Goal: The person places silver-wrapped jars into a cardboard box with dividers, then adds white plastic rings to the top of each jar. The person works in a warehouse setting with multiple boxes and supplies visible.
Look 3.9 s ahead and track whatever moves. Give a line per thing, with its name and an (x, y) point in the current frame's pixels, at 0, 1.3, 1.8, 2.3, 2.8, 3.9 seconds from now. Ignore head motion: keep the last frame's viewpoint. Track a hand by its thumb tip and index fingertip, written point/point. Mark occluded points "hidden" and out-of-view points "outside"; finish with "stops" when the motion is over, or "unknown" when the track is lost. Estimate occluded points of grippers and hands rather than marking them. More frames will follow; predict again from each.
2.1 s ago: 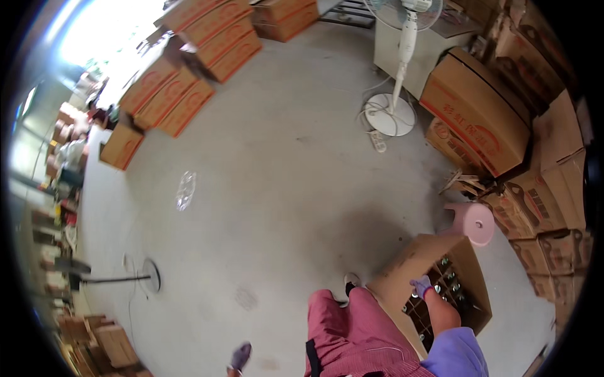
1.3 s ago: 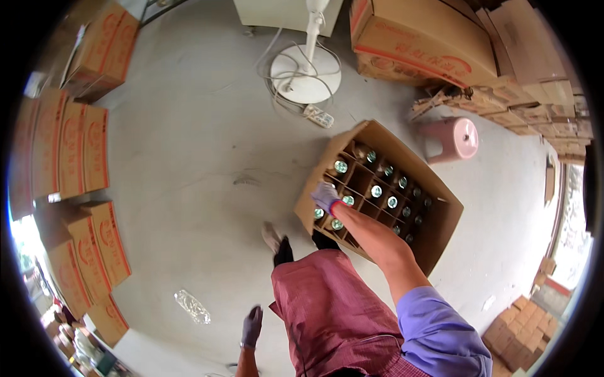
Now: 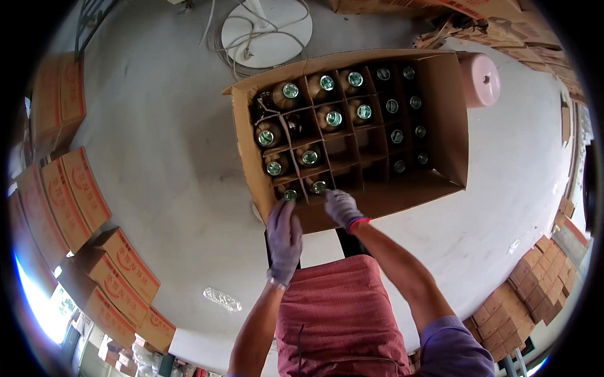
silver glass jar: (277, 166) (284, 218) (272, 295) (274, 311) (260, 325) (48, 241)
silver glass jar: (308, 156) (409, 170) (379, 212) (381, 209) (376, 207) hidden
silver glass jar: (318, 186) (318, 186) (318, 186) (336, 191) (329, 189) (35, 102)
left hand: (295, 218)/(287, 200) (269, 235)/(265, 227) (247, 264)/(261, 248) (269, 291)/(282, 269) (253, 297)/(266, 285) (53, 232)/(54, 217)
right hand: (324, 200)/(325, 198) (442, 152)/(432, 140) (359, 177)/(351, 177) (353, 204)/(354, 197) (357, 204)/(359, 193) unknown

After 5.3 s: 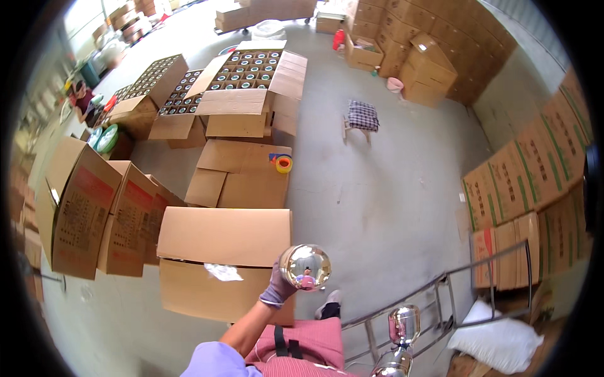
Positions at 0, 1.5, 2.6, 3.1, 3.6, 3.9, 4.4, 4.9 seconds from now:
silver glass jar: (305, 268) (286, 69) (229, 59) (228, 63) (232, 49) stops
silver glass jar: (392, 366) (385, 79) (349, 43) (333, 38) (320, 35) (317, 32) (298, 24) (310, 32)
silver glass jar: (404, 325) (360, 66) (326, 50) (310, 45) (294, 37) (295, 38) (264, 31) (245, 48)
left hand: (310, 272)/(304, 252) (273, 91)/(276, 90) (228, 68)/(219, 67) (229, 74)/(216, 70) (298, 35)/(290, 32) (300, 41)/(294, 39) (267, 33)/(255, 37) (239, 52)/(231, 54)
right hand: (410, 333)/(400, 326) (378, 67)/(372, 71) (339, 41)/(336, 46) (323, 37)/(321, 42) (304, 36)/(305, 41) (300, 37)/(299, 43) (285, 24)/(280, 31) (298, 32)/(296, 37)

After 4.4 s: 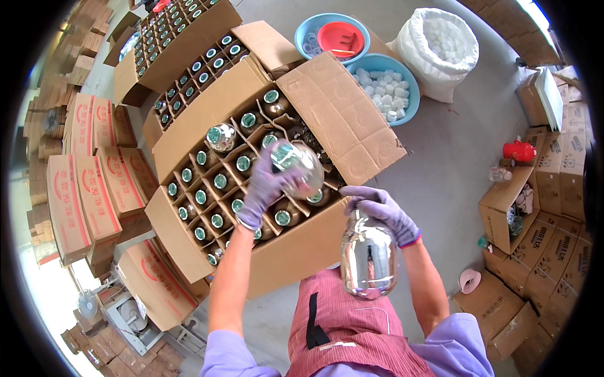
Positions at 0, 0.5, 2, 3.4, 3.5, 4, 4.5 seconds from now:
silver glass jar: (368, 256) (385, 261) (309, 190) (368, 165) (363, 168) (336, 155) (315, 159)
silver glass jar: (296, 169) (275, 124) (278, 129) (291, 128) (289, 129) (293, 125) hidden
left hand: (303, 175)/(287, 143) (259, 121)/(248, 111) (268, 133)/(262, 110) (312, 142)/(310, 113) stops
right hand: (360, 207)/(343, 193) (390, 215)/(377, 211) (293, 151)/(301, 125) (398, 166)/(383, 170) (395, 163)/(382, 167) (356, 151)/(364, 143) (314, 171)/(310, 158)

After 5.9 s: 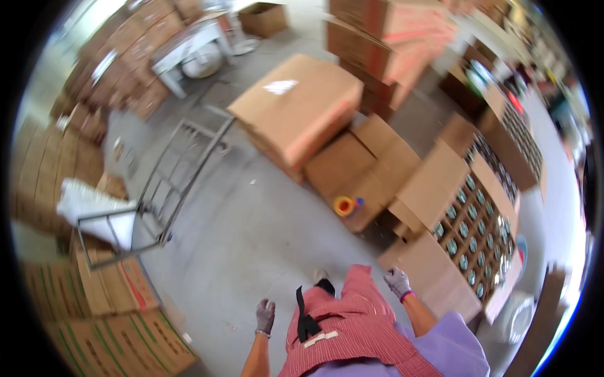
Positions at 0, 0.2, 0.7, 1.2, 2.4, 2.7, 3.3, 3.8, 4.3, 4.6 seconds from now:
silver glass jar: hidden hidden hidden hidden hidden hidden (271, 11) (281, 29) (276, 20) (267, 13)
left hand: (276, 304)/(271, 301) (287, 278)/(283, 274) (226, 260)/(229, 264) (178, 145)/(179, 148) (259, 66)/(260, 69) (259, 28)/(260, 32) (269, 12)/(268, 13) (280, 30)/(281, 32) (276, 21)/(276, 23) (259, 17)/(261, 17)
right hand: (389, 277)/(391, 275) (370, 255)/(370, 252) (296, 166)/(295, 168) (269, 136)/(270, 143) (298, 36)/(298, 39) (292, 16)/(294, 19) (287, 16)/(286, 18) (299, 23)/(300, 25) (292, 18)/(294, 19) (285, 7)/(287, 6)

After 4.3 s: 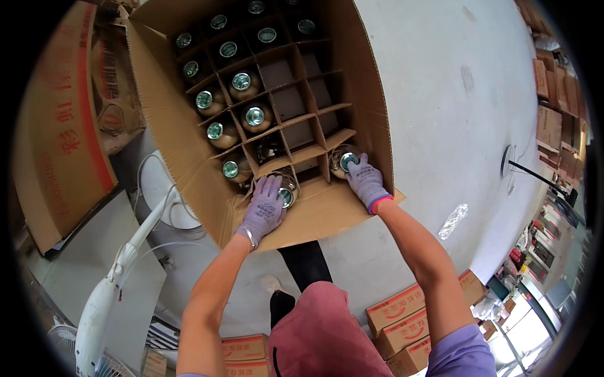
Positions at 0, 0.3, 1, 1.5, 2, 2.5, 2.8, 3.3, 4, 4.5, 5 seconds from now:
silver glass jar: (345, 161) (360, 178) (336, 298) (241, 356) outside outside (183, 373) outside outside outside outside
silver glass jar: (282, 191) (254, 213) (273, 374) outside outside outside outside outside outside outside outside
left hand: (281, 206)/(278, 194) (212, 224)/(221, 217) (266, 376)/(256, 365) outside outside outside outside outside outside outside outside
right hand: (347, 174)/(351, 167) (363, 186)/(372, 180) (339, 301)/(325, 309) (250, 358)/(250, 353) outside outside (177, 376)/(183, 374) outside outside outside outside

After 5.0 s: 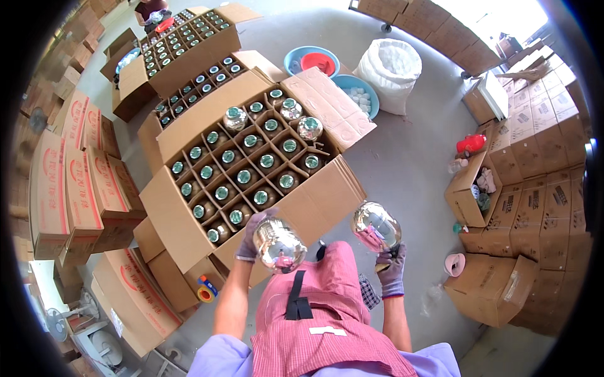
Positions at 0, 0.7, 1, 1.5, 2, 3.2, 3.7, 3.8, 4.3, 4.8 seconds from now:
silver glass jar: (377, 227) (359, 170) (343, 164) (328, 163) (327, 167) (327, 142) stops
silver glass jar: (278, 245) (311, 215) (299, 227) (308, 230) (316, 224) (356, 148) (380, 108) (373, 102) (337, 110) (338, 114)
left hand: (262, 217)/(275, 213) (322, 190)/(311, 184) (310, 201)/(306, 187) (313, 205)/(310, 195) (320, 202)/(318, 186) (349, 166)/(344, 157) (381, 123)/(377, 119) (375, 117)/(372, 113) (334, 120)/(330, 117) (334, 124)/(323, 121)
right hand: (404, 244)/(391, 245) (390, 164)/(382, 173) (365, 152)/(361, 161) (331, 158)/(340, 159) (326, 174)/(333, 169) (368, 152)/(375, 133) (392, 99)/(385, 104) (389, 100)/(383, 105) (392, 181)/(389, 186) (391, 172)/(389, 179)

